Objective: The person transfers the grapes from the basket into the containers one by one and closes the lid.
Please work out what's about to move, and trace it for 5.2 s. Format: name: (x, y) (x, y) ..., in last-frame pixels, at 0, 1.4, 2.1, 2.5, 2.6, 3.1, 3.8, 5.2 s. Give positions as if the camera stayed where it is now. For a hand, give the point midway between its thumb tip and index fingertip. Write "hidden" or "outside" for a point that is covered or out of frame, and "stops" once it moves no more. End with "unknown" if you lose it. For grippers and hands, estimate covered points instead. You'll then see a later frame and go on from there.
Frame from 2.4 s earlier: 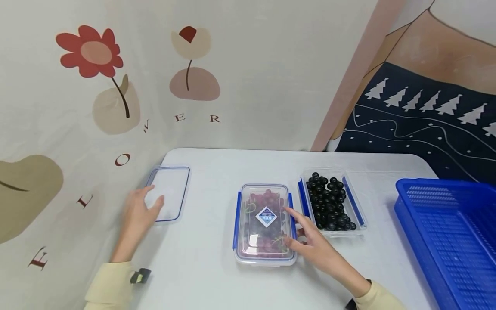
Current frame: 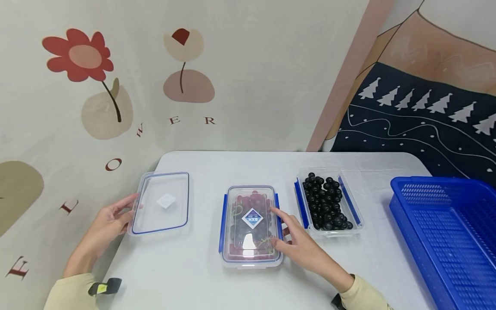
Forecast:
clear lid with blue rim: (162, 202) (208, 197) (233, 198) (245, 204) (247, 204) (262, 206) (287, 203) (335, 179)
left hand: (128, 204) (172, 198) (198, 199) (209, 202) (211, 202) (226, 203) (252, 202) (303, 185)
right hand: (263, 225) (264, 223) (269, 219) (274, 208) (277, 205) (285, 203) (309, 198) (359, 179)

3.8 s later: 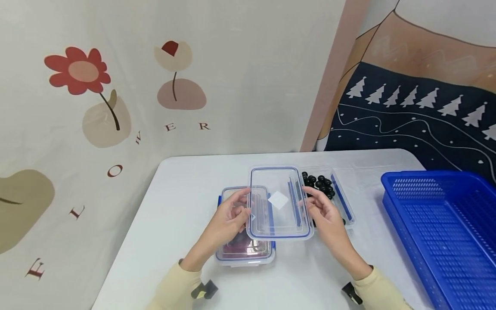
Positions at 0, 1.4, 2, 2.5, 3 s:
clear lid with blue rim: (278, 201) (324, 176) (331, 179) (320, 191) hidden
left hand: (244, 201) (291, 183) (293, 180) (294, 194) unknown
right hand: (299, 196) (347, 175) (354, 176) (337, 189) unknown

